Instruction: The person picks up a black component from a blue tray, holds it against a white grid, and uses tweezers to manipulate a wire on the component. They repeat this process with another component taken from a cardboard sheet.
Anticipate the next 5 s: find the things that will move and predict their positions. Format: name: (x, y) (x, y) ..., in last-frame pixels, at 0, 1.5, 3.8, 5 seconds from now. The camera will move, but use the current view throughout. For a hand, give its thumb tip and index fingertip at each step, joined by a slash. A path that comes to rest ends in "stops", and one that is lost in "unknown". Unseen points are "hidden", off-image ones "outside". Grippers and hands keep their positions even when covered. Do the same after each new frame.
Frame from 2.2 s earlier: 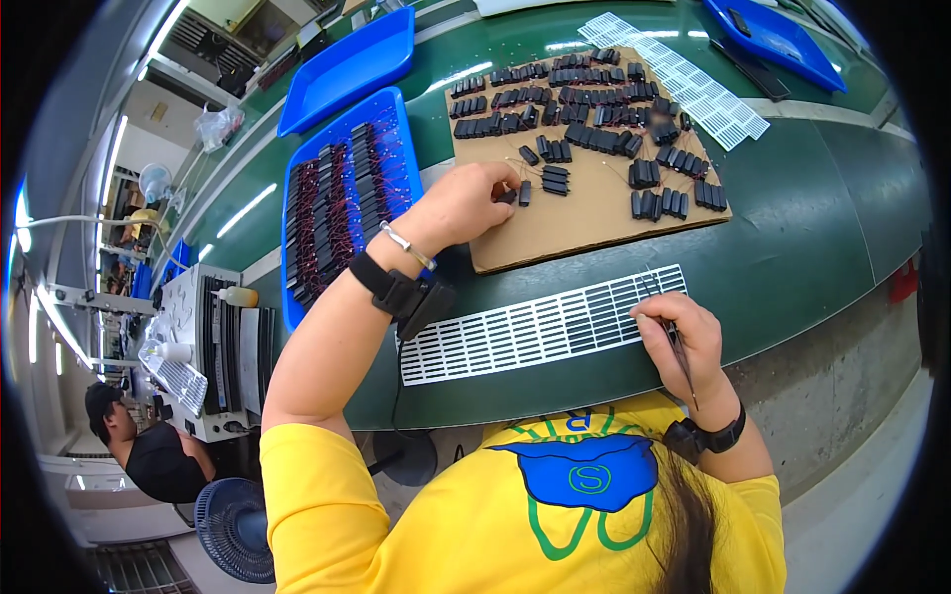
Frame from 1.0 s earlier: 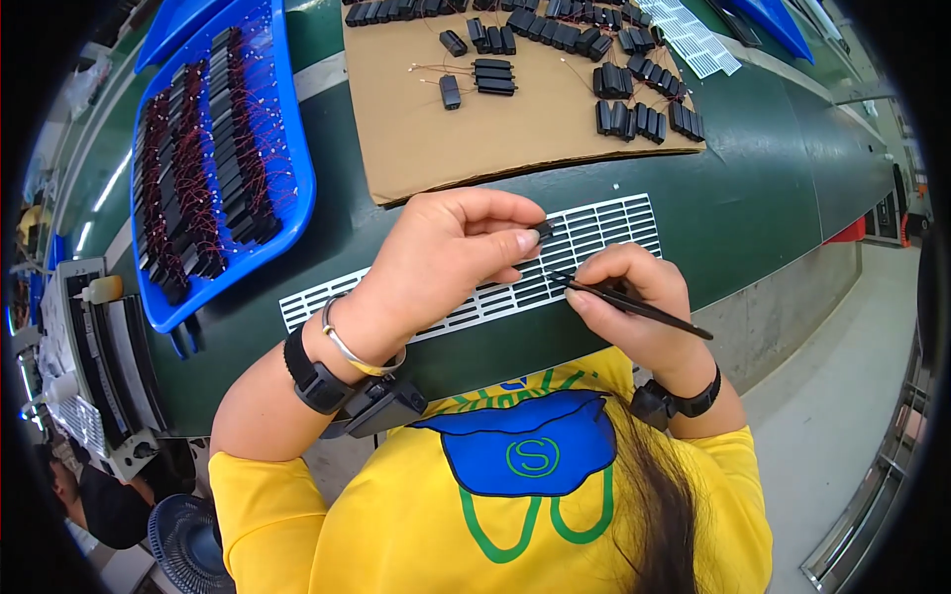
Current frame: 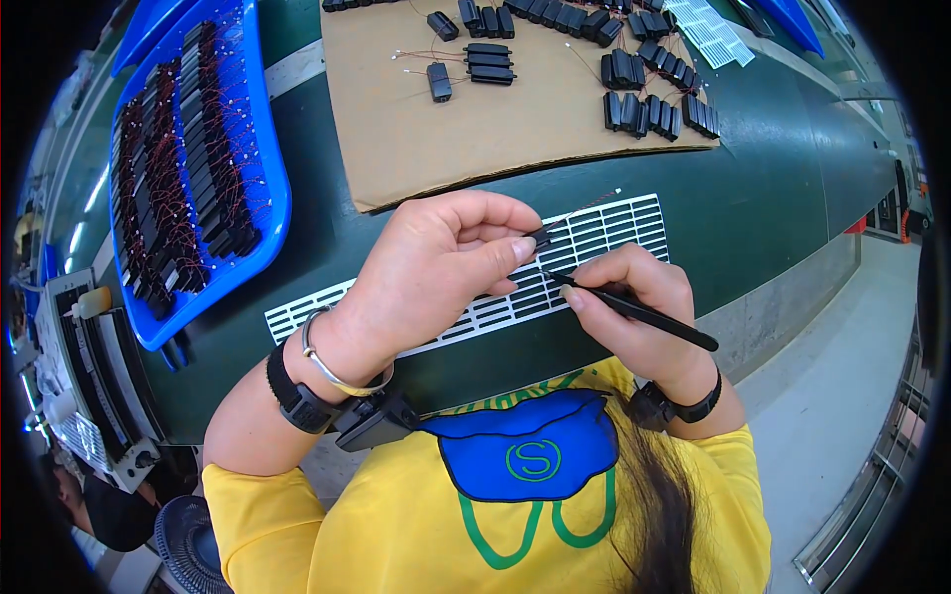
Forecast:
black tweezers: (636, 309) (672, 290) (662, 293) (661, 293)
right hand: (573, 297)/(589, 287) (632, 276)/(646, 268) (612, 281)/(627, 271) (614, 279)/(626, 272)

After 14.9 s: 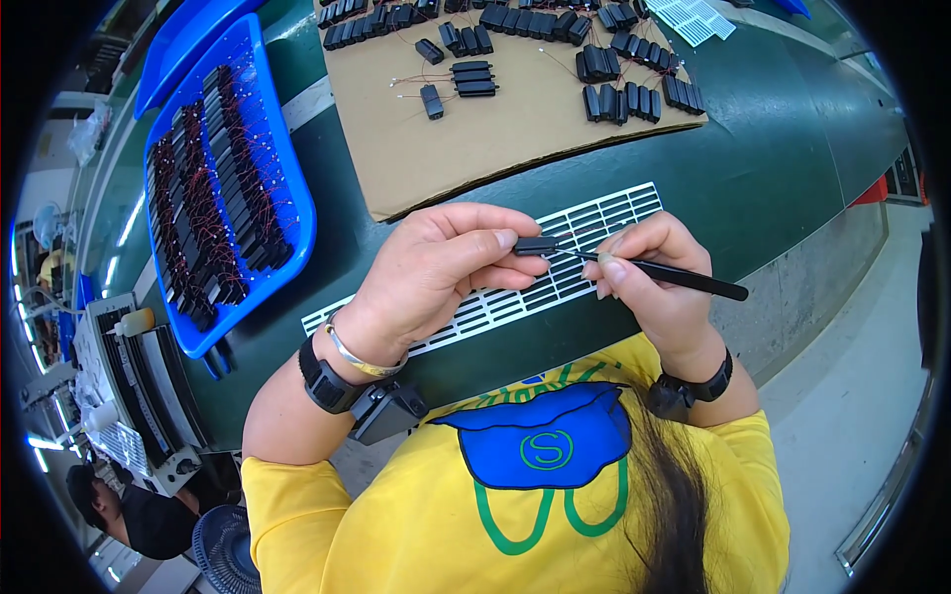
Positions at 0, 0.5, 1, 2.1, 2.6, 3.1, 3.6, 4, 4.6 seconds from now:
black tweezers: (663, 272) (662, 273) (637, 307) (624, 286) (627, 292) (624, 294) (626, 295) (631, 282) (641, 271)
black wired component: (535, 245) (533, 247) (527, 253) (542, 263) (550, 268) (545, 271) stops
left hand: (505, 232)/(533, 227) (504, 230)/(531, 228) (498, 234)/(526, 231) (513, 247)/(539, 235) (523, 252)/(544, 237) (531, 267)/(545, 250) (541, 278)/(551, 251) stops
right hand: (609, 264)/(622, 256) (607, 265)/(622, 257) (594, 293)/(610, 278) (574, 280)/(586, 254) (577, 280)/(589, 264) (573, 283)/(588, 265) (575, 281)/(590, 266) (581, 285)/(588, 252) (591, 277)/(601, 238)

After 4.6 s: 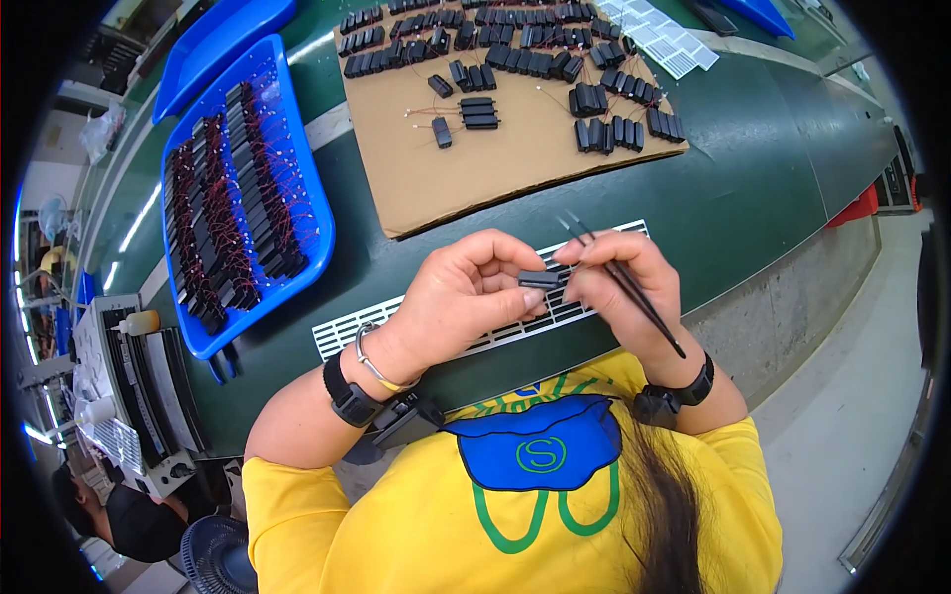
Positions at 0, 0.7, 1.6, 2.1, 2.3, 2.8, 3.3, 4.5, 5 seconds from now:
black tweezers: (626, 282) (630, 339) (715, 207) (720, 210) (720, 208) (768, 247) hidden hidden hidden
black wired component: (538, 279) (550, 327) (184, 173) hidden hidden hidden hidden hidden hidden
left hand: (537, 295)/(539, 267) (535, 309)/(540, 298) (179, 183)/(183, 164) (195, 186)/(205, 163) (197, 184)/(208, 161) (208, 248)/(215, 221) (409, 390)/(375, 356) (390, 391)/(357, 361) (390, 388)/(355, 360)
right hand: (580, 289)/(589, 254) (577, 334)/(591, 322) (687, 174)/(685, 161) (697, 172)/(688, 164) (696, 171)/(691, 161) (757, 169)/(739, 156) unknown

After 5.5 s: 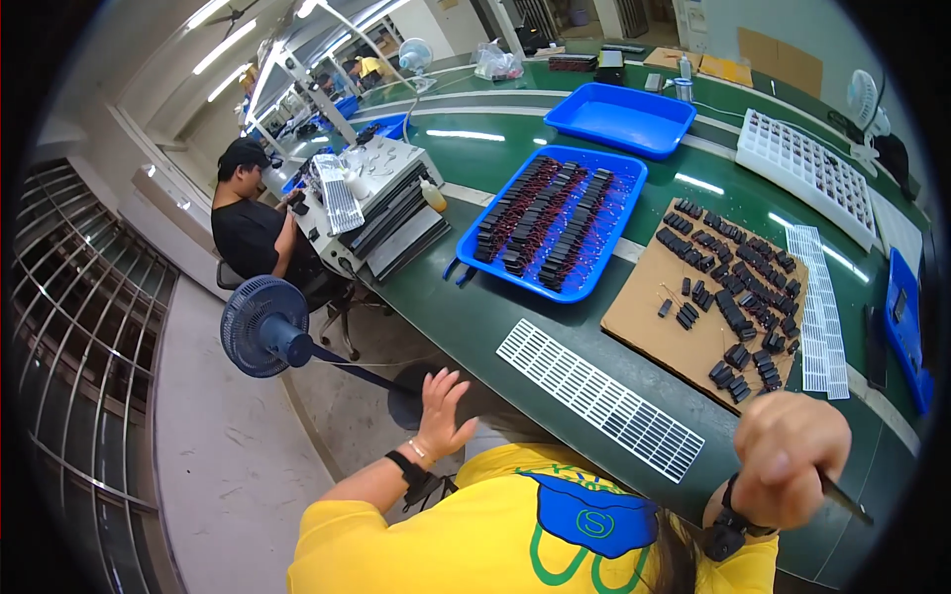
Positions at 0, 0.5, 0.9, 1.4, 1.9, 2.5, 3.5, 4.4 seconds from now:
black tweezers: (832, 490) hidden hidden hidden hidden (684, 506) (756, 497) (712, 464)
right hand: (805, 490)/(778, 491) (675, 475)/(685, 478) (689, 529)/(688, 532) (689, 505)/(676, 519) (673, 527)/(692, 539) (671, 524)/(691, 534) (776, 488)/(753, 486) (693, 450)/(695, 443)

